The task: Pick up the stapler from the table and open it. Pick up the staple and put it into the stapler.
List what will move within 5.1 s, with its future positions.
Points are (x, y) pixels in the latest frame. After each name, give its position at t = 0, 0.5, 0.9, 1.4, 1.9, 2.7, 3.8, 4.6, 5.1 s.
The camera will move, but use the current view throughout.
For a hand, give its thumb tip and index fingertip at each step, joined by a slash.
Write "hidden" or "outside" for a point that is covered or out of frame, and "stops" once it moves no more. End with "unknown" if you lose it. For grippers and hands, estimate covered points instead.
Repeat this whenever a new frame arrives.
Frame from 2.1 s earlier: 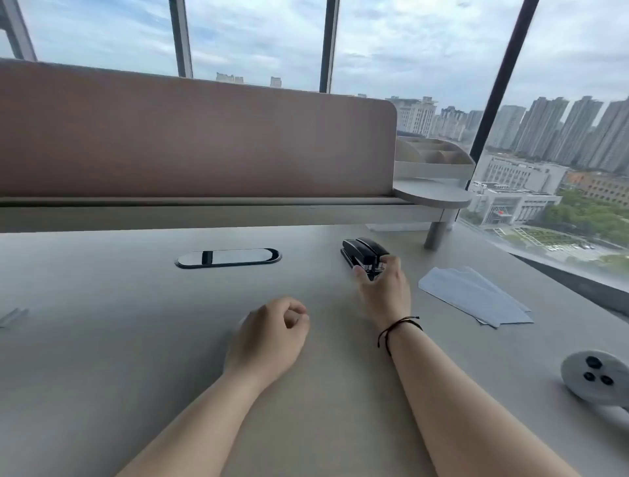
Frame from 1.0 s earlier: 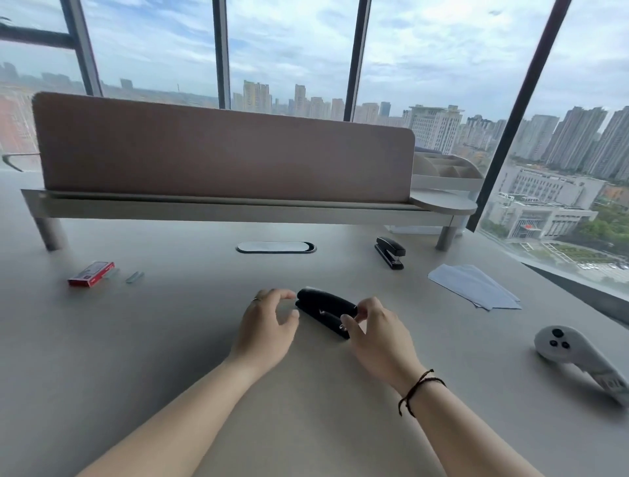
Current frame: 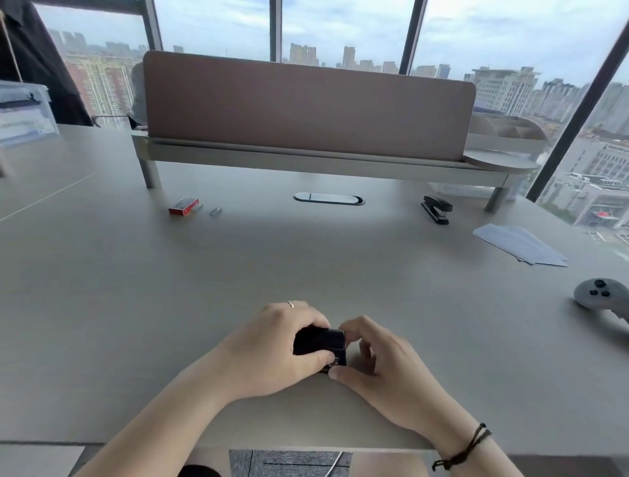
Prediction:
black stapler: (311, 347) (314, 349) (294, 351) (278, 353) (271, 354) (266, 358) stops
silver strip of staples: (215, 211) (215, 211) (215, 211) (215, 211) (215, 211) (215, 211) (219, 212) (275, 239) (312, 275)
left hand: (333, 351)/(334, 334) (347, 353)/(345, 328) (291, 313)/(292, 293) (202, 329)/(202, 315) (186, 369)/(193, 338) (211, 251)/(216, 255) (184, 231)/(192, 223) (259, 256)/(258, 238) (312, 284)/(312, 277)
right hand: (333, 372)/(341, 345) (336, 372)/(342, 337) (334, 370)/(342, 338) (335, 373)/(342, 342) (333, 374)/(341, 342) (289, 284)/(292, 271) (212, 212)/(220, 211) (280, 233)/(270, 248) (325, 272)/(307, 289)

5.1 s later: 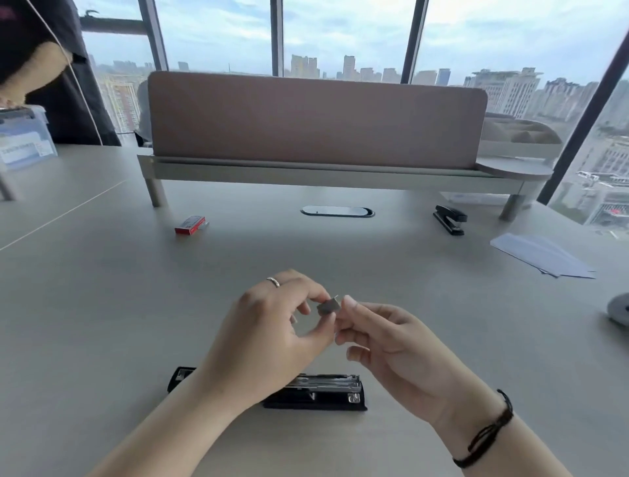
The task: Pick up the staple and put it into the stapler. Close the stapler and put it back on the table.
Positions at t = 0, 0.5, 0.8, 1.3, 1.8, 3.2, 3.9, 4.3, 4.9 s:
black stapler: (280, 390) (280, 390) (280, 390) (280, 390) (281, 390) (288, 390) (278, 387) (278, 384) (295, 389)
silver strip of staples: (328, 306) (322, 367) (320, 378) (312, 379) (311, 382) (339, 385) stops
left hand: (330, 317)/(329, 309) (312, 375)/(325, 368) (314, 388)/(328, 352) (307, 392)/(317, 355) (301, 391)/(294, 391) (313, 393)/(319, 381) (217, 413)/(225, 372) (217, 416)/(216, 355) (255, 389)/(258, 330)
right hand: (344, 304)/(323, 322) (333, 382)/(334, 359) (325, 388)/(323, 375) (320, 389)/(319, 378) (319, 395)/(318, 378) (345, 401)/(347, 390) (344, 402)/(349, 397) (344, 403)/(346, 391) (342, 404)/(348, 406)

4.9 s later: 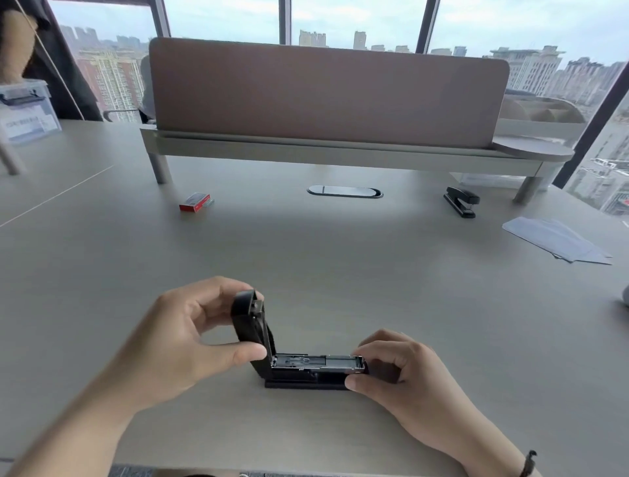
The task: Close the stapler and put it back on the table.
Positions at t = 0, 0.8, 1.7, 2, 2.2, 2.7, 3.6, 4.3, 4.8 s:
black stapler: (300, 364) (323, 358) (323, 364) (323, 364) (325, 365) (326, 365) (339, 352) (410, 271) (438, 224)
left hand: (260, 361)/(263, 303) (326, 370)/(337, 334) (329, 380)/(336, 340) (327, 378)/(336, 345) (326, 384)/(335, 344) (307, 368)/(301, 320) (331, 397)/(356, 369) (412, 301)/(417, 288) (437, 243)/(437, 237)
right hand: (346, 380)/(352, 381) (347, 381)/(344, 378) (358, 369)/(355, 355) (356, 365)/(358, 348) (352, 395)/(358, 344) (352, 409)/(353, 374) (348, 403)/(342, 396) (421, 301)/(416, 290) (448, 246)/(442, 240)

